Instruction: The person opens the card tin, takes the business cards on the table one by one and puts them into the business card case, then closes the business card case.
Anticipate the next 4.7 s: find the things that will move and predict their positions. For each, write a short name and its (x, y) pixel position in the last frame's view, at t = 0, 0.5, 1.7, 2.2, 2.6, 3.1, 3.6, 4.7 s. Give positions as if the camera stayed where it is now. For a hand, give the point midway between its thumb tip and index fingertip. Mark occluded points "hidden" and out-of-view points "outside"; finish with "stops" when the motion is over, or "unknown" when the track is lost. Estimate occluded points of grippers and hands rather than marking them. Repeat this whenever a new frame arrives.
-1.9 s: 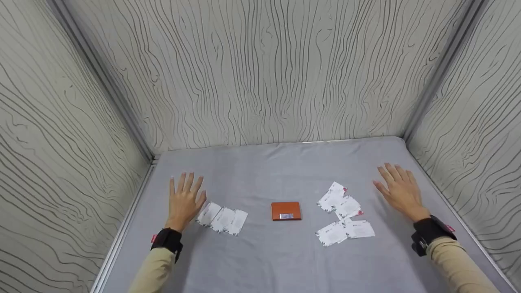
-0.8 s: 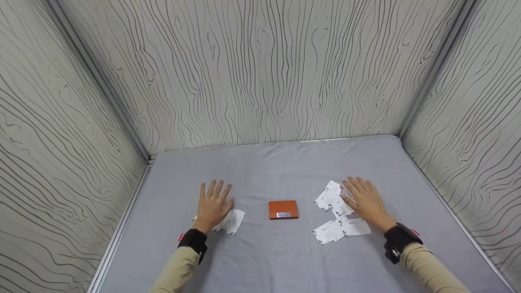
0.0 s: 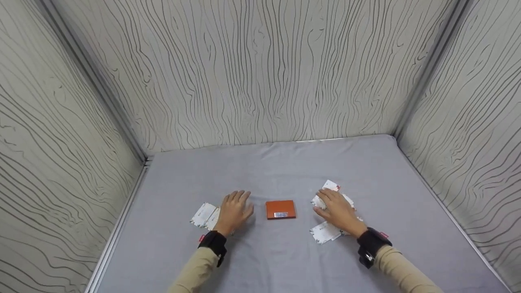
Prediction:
left hand: (257, 205) (271, 213) (279, 219) (277, 221) (276, 220) (274, 214) (274, 204) (277, 217)
right hand: (322, 207) (305, 220) (301, 221) stops

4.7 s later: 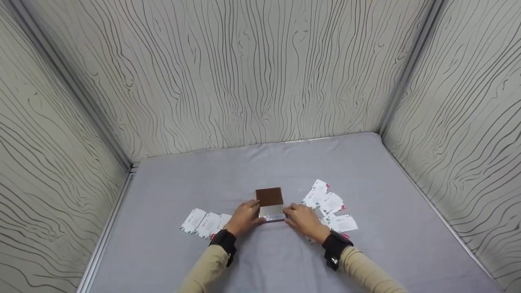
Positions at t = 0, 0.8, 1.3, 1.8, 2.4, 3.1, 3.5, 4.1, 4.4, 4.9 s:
white business card with floral corners: (344, 224) (344, 224) (344, 224) (344, 224) (339, 222) (341, 215) (323, 210) (287, 207) (277, 208) (270, 209)
right hand: (291, 222) (296, 222) (321, 220) (346, 228) (348, 228) (349, 214) (332, 208) (298, 206) (290, 206) (281, 208)

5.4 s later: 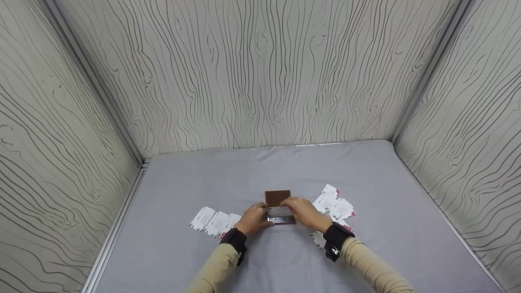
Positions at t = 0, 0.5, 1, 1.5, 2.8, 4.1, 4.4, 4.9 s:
white business card with floral corners: (317, 239) (317, 239) (317, 239) (317, 239) (317, 239) (327, 235) stops
right hand: (290, 213) (287, 219) (287, 221) (287, 222) (302, 221) (335, 239) (335, 238) (338, 233)

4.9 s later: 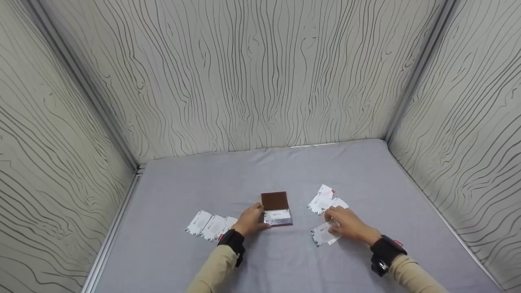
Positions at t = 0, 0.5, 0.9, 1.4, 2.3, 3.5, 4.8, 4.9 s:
white business card with floral corners: (325, 234) (325, 234) (318, 230) (307, 223) (283, 211) (278, 214) stops
right hand: (335, 232) (338, 230) (330, 226) (321, 220) (298, 212) (293, 215) (288, 222) (288, 222)

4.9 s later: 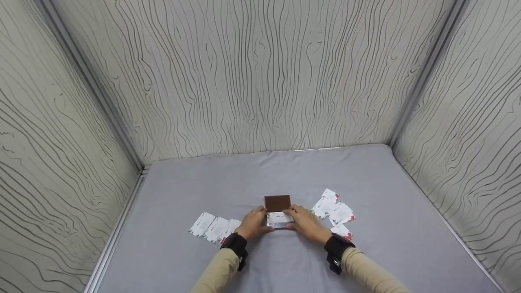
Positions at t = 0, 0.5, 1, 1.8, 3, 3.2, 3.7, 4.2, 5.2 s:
right hand: (291, 225) (291, 225) (291, 226) (295, 231) (336, 235) (341, 237) (343, 242) (345, 239) (342, 224)

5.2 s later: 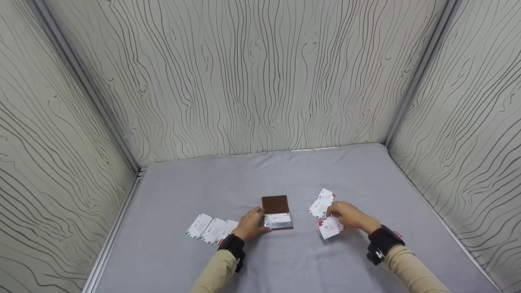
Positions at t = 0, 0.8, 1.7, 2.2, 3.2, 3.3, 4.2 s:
white business card with red corners: (331, 227) (298, 214) (277, 214) (277, 217) stops
right hand: (339, 223) (309, 217) (289, 216) (288, 219) (286, 227) stops

